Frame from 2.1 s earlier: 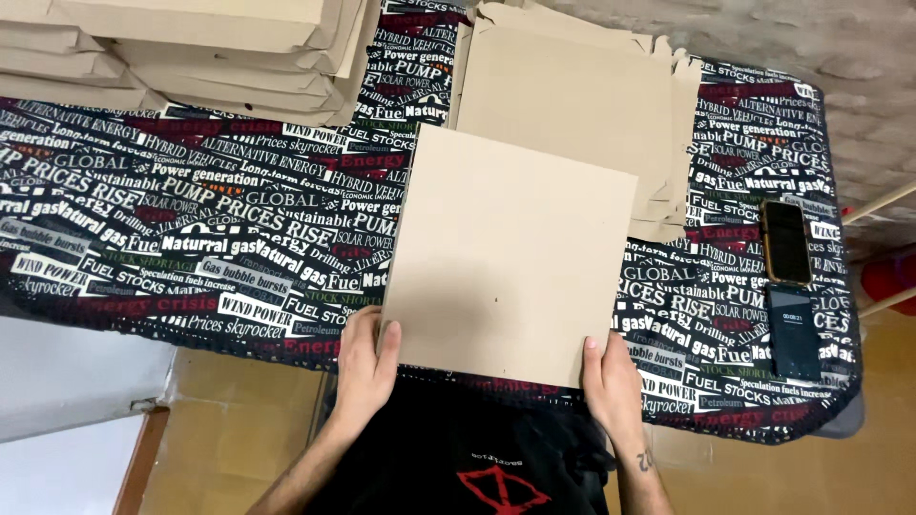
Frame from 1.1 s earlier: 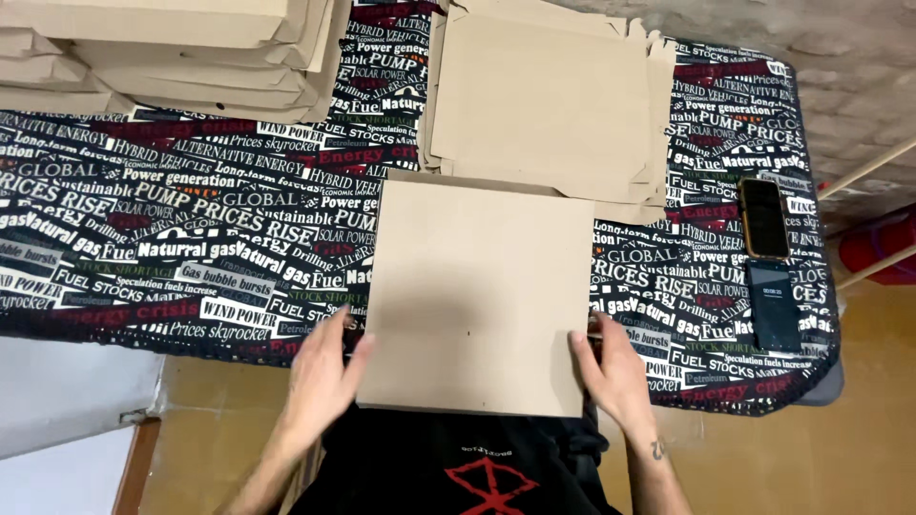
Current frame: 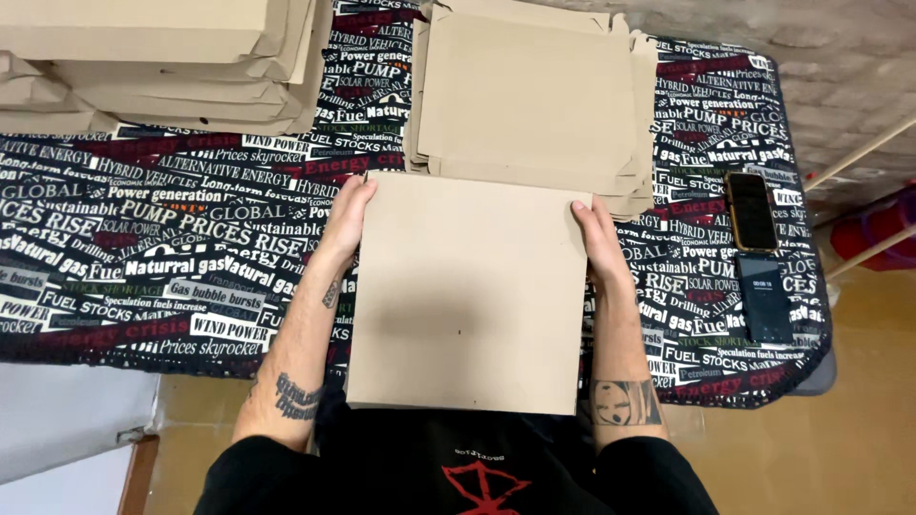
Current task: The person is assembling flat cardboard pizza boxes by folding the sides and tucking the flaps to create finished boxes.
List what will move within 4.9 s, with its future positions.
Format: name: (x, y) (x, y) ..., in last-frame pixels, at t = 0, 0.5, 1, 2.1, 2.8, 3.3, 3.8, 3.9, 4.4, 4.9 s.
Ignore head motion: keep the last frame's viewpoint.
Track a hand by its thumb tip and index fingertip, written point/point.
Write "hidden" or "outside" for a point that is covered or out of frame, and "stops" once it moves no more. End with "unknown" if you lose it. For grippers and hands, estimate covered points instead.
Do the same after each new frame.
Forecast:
closed cardboard pizza box: (469, 290) (478, 310) (474, 314) (458, 283) outside outside outside stops
plain cardboard pizza box half: (527, 94) (527, 94) (527, 94) (527, 94) (527, 94) (527, 94) (534, 91) (545, 96) (528, 229) (510, 255)
left hand: (371, 187)/(375, 196) (377, 201)/(381, 207) (375, 209)/(384, 202) (360, 337)/(340, 276) outside (27, 19)/(28, 18) (333, 210)/(319, 197) (357, 244)/(346, 226) (411, 328)/(418, 308) (402, 304)/(415, 280)
right hand: (580, 205)/(578, 196) (571, 213)/(570, 217) (575, 209)/(568, 212) (616, 200)/(589, 191) (563, 210)/(552, 200) (563, 213)/(568, 198) (514, 185)/(514, 168) (522, 181)/(519, 172) (504, 327)/(493, 316) (605, 306)/(601, 310)

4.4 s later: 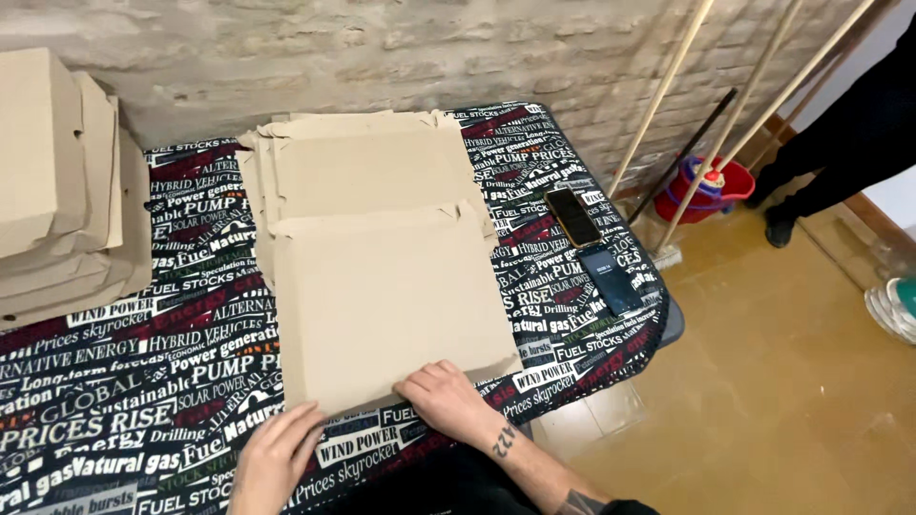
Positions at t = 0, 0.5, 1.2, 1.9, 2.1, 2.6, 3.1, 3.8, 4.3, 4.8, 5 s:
plain cardboard pizza box half: (389, 303) (386, 330) (408, 293) (419, 293) (421, 283) (408, 250) (375, 288) (384, 287) (362, 297) stops
left hand: (324, 442)/(324, 418) (304, 421)/(309, 392) (312, 424)/(313, 412) (366, 411)/(366, 393) (306, 408)/(333, 384) (317, 399)/(314, 366) (307, 418)/(308, 413) (340, 409)/(339, 389) (316, 442)/(309, 420) (319, 414)/(316, 413) (333, 407)/(329, 406)
right hand: (411, 399)/(397, 392) (496, 339)/(495, 344) (429, 395)/(412, 392) (434, 398)/(412, 398) (459, 376)/(447, 388) (412, 346)/(399, 316) (439, 370)/(415, 371) (435, 375)/(420, 382) (416, 381)/(404, 354) (390, 396)/(379, 398) (389, 397)/(379, 397)

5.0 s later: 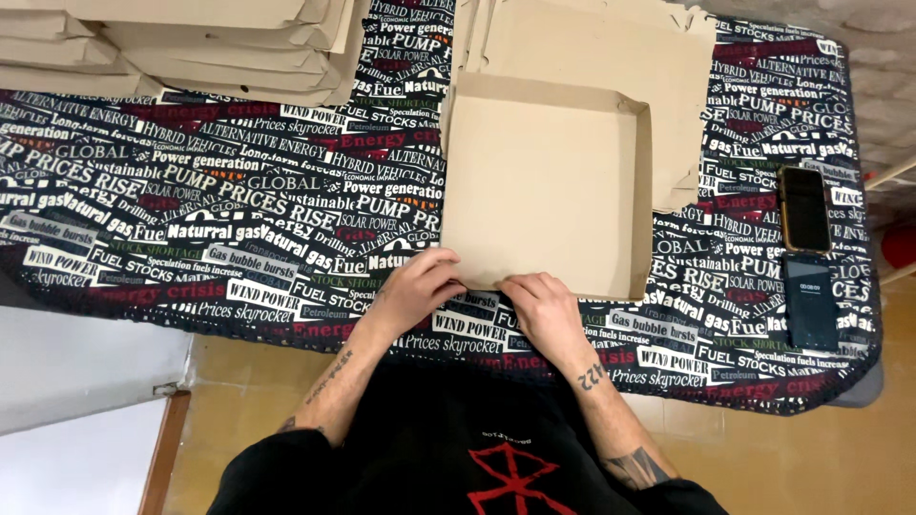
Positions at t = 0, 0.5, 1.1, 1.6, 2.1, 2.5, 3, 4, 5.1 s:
plain cardboard pizza box half: (545, 186) (498, 214) (244, 221) stops
cardboard pizza box half with holes: (594, 43) (594, 43) (605, 87) (599, 79) (597, 86) (570, 198) (562, 198) (566, 191) (596, 208)
left hand: (462, 280)/(459, 277) (388, 298)/(381, 295) (136, 320)/(130, 293) (315, 271)/(311, 250) (420, 293)/(423, 273) (449, 287)/(445, 283) (457, 293)/(456, 291) (427, 284)/(449, 261) (478, 305)/(486, 301)
right hand: (512, 296)/(503, 292) (550, 311)/(543, 293) (582, 187)/(589, 160) (596, 172)/(592, 178) (602, 195)/(594, 192) (582, 303)/(574, 297) (573, 305)/(565, 299) (630, 276)/(618, 285) (528, 309)/(521, 305)

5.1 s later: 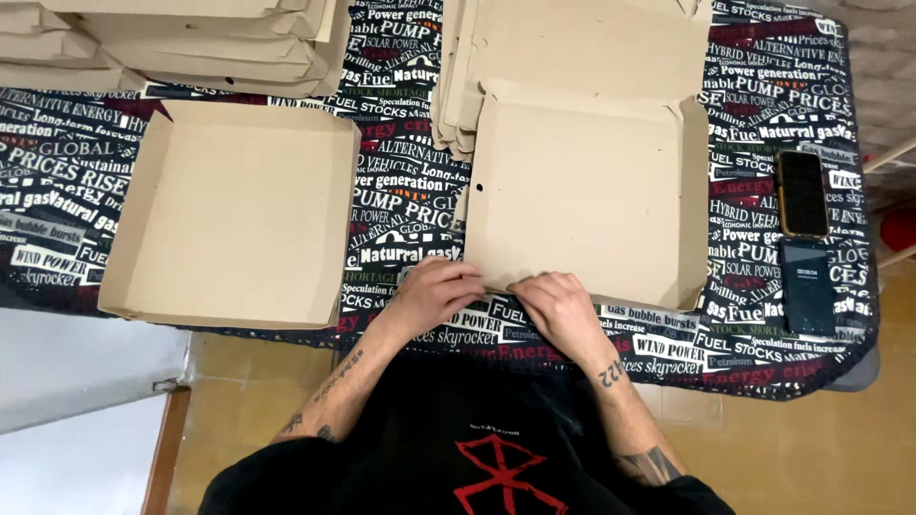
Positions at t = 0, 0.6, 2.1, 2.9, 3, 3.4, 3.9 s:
cardboard pizza box half with holes: (587, 196) (585, 198) (547, 181) (547, 182) (544, 189) (521, 180) (527, 189)
left hand: (473, 297)/(481, 292) (483, 305)/(493, 291) (459, 275)/(452, 272) (452, 277)/(461, 265) (427, 272)/(445, 259) (428, 284)/(420, 265) (416, 297)/(418, 295)
right hand: (523, 299)/(517, 295) (519, 304)/(507, 300) (508, 292)/(496, 286) (505, 294)/(489, 292) (509, 300)/(494, 302) (598, 265)/(582, 248) (509, 294)/(501, 289)

